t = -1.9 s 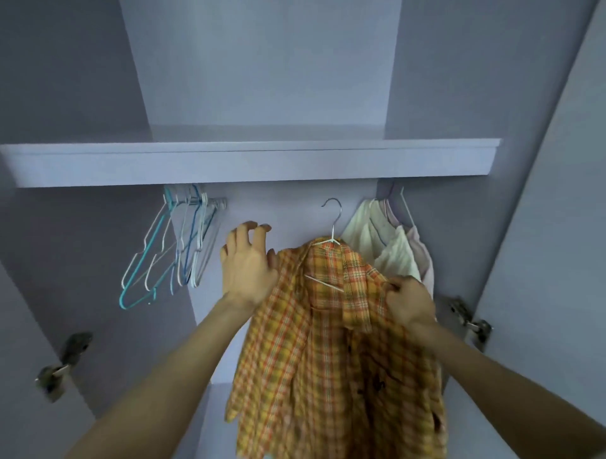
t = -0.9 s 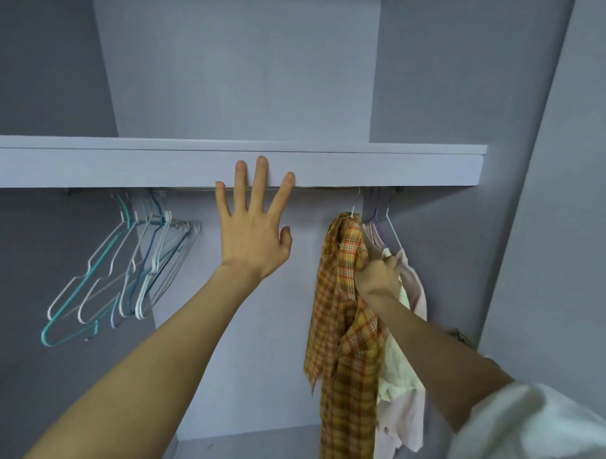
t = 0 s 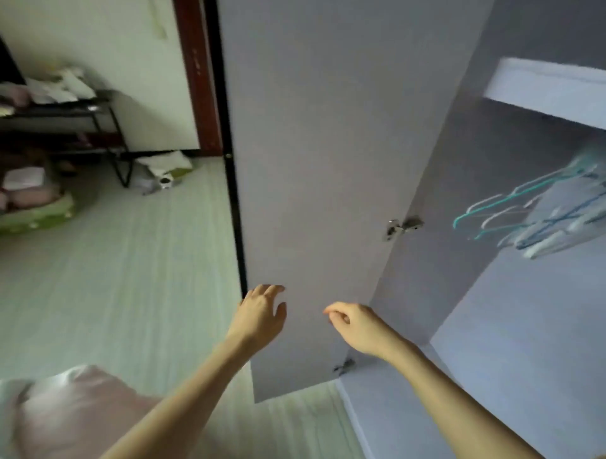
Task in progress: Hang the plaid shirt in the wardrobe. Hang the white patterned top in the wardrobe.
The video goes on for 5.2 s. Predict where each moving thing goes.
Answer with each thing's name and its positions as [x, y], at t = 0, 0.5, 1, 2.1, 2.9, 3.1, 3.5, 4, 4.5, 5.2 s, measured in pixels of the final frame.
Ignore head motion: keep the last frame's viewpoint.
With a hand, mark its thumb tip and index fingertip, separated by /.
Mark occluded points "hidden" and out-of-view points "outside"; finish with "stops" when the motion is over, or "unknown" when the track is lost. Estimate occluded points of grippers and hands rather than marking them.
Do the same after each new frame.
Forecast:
white top with blue crochet pattern: hidden hidden hidden hidden hidden outside outside [87, 277] [177, 291] [319, 329]
left hand: [282, 300]/[283, 282] outside unknown
right hand: [332, 312]/[323, 312] outside outside unknown

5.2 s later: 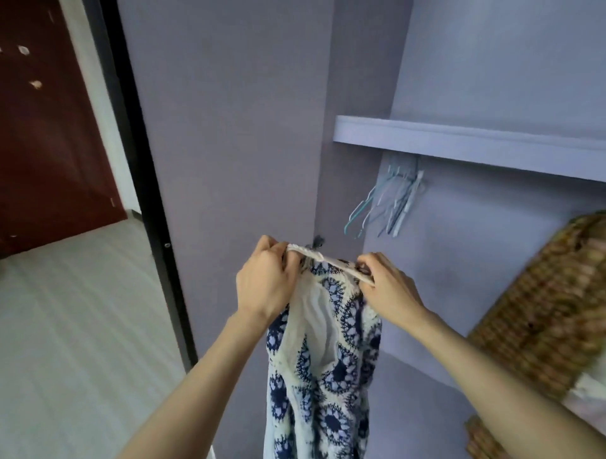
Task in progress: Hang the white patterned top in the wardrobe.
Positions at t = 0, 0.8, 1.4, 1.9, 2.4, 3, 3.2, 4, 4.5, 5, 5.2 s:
white top with blue crochet pattern: [322, 360] [361, 278] [351, 279] [351, 283] [348, 295] [375, 328] [382, 332] [362, 311] [348, 306] [357, 302] [358, 299]
white wire hanger: hidden [411, 200] [415, 198] [428, 192] [469, 218] [463, 272] [435, 278] [438, 274] [420, 272] [393, 265] [395, 252]
left hand: [289, 245]/[290, 270] [349, 213]/[355, 214] [348, 215]/[351, 214] [347, 216]/[348, 216] [353, 220]/[352, 227] [377, 249]/[371, 265] [379, 255]/[375, 268] [357, 245]/[358, 242] [341, 240]/[344, 237] [362, 248]/[358, 252] [362, 262]/[353, 255]
right hand: [357, 277]/[354, 264] [397, 218]/[397, 226] [411, 211]/[403, 220] [422, 212]/[417, 218] [450, 261]/[445, 266] [479, 329]/[471, 330] [451, 318]/[454, 322] [465, 280]/[461, 287] [428, 256]/[429, 272] [398, 243]/[397, 261] [404, 240]/[397, 251]

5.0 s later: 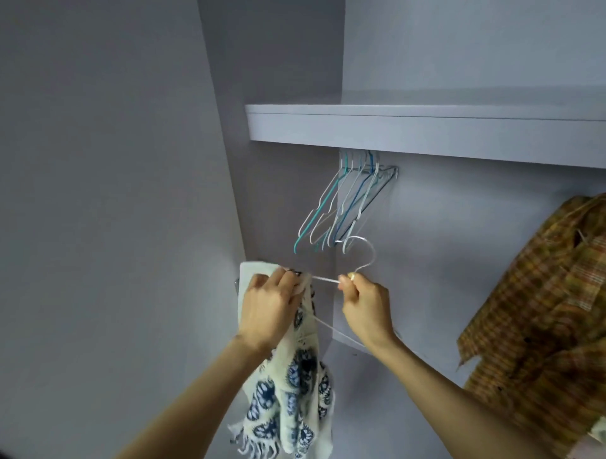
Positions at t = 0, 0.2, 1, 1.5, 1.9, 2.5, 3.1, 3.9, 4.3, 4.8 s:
white top with blue crochet pattern: [287, 369] [291, 361] [298, 354] [293, 352] [330, 341] [361, 336] [344, 321] [333, 329] [370, 335] [411, 340]
white wire hanger: [339, 303] [336, 290] [333, 243] [305, 299] [344, 294] [355, 269] [340, 253] [334, 244] [369, 254] [408, 272]
left hand: [292, 288]/[289, 292] [297, 303]/[284, 296] [279, 248]/[282, 249] [281, 254]/[283, 257] [308, 272]/[309, 236] [285, 262]/[302, 216] [274, 259]/[290, 211] [301, 255]/[277, 233] [295, 314]/[302, 298] [377, 249]/[373, 262]
right hand: [343, 272]/[346, 296] [346, 272]/[341, 286] [334, 302]/[328, 298] [319, 282]/[317, 277] [407, 264]/[395, 256] [460, 265]/[447, 234] [395, 294]/[391, 292] [407, 272]/[393, 254] [445, 281]/[432, 267] [476, 286]/[471, 274]

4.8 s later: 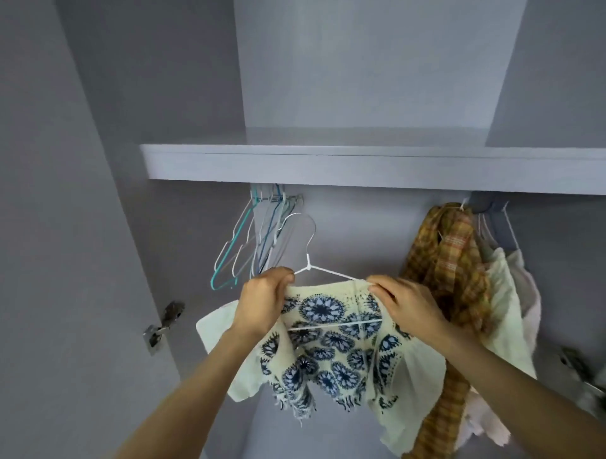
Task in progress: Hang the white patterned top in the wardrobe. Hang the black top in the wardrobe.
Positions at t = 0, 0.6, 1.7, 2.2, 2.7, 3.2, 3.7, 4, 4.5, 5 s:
white top with blue crochet pattern: [327, 350] [357, 369] [416, 312] [413, 327] stops
white wire hanger: [312, 289] [346, 290] [442, 221] stops
left hand: [289, 272]/[288, 284] [322, 275]/[328, 275] [389, 223]/[404, 171] [237, 340]/[228, 306] unknown
right hand: [373, 290]/[368, 281] [417, 315]/[409, 297] [444, 253]/[450, 244] [294, 337]/[280, 327] outside unknown

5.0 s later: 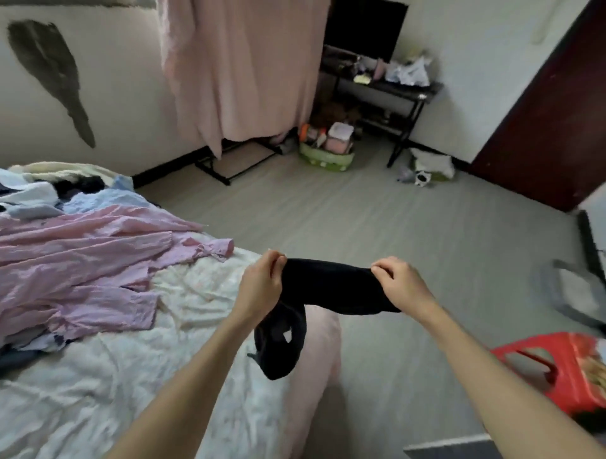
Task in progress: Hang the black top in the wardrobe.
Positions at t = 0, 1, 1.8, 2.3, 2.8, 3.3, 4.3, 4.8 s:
black top: [312, 298] outside outside hidden hidden hidden hidden hidden
left hand: [278, 256]/[283, 265] outside outside outside outside outside unknown
right hand: [375, 268]/[369, 274] outside outside unknown

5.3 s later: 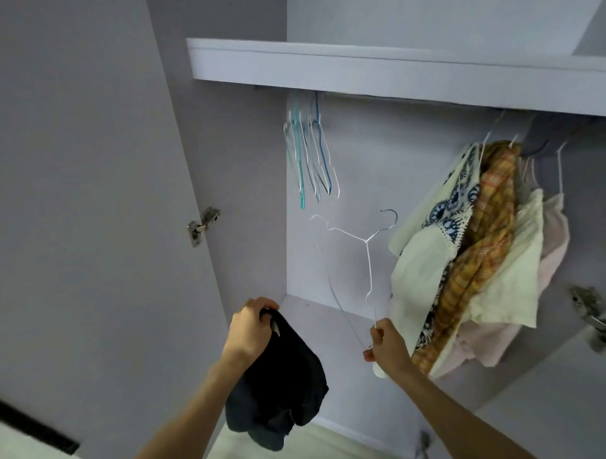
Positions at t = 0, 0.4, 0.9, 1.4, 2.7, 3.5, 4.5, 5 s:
black top: [277, 379] [273, 387] [255, 341] [228, 356] [163, 381] [202, 310] [218, 296] [268, 297]
white wire hanger: [352, 270] [313, 278] [273, 228] [294, 188] [236, 229] [238, 237] [252, 220] [296, 228]
left hand: [260, 315]/[274, 308] [251, 326]/[259, 309] [244, 255]/[254, 266] [230, 271]/[234, 247] [150, 232]/[166, 224] [37, 320]/[53, 303] [133, 298]/[99, 295] [50, 261]/[62, 262]
right hand: [381, 344]/[376, 336] [372, 355]/[373, 361] [312, 292]/[304, 271] [308, 203]/[314, 210] [266, 258]/[264, 255] [258, 195]/[259, 210] [275, 195]/[269, 207] [317, 204]/[318, 216]

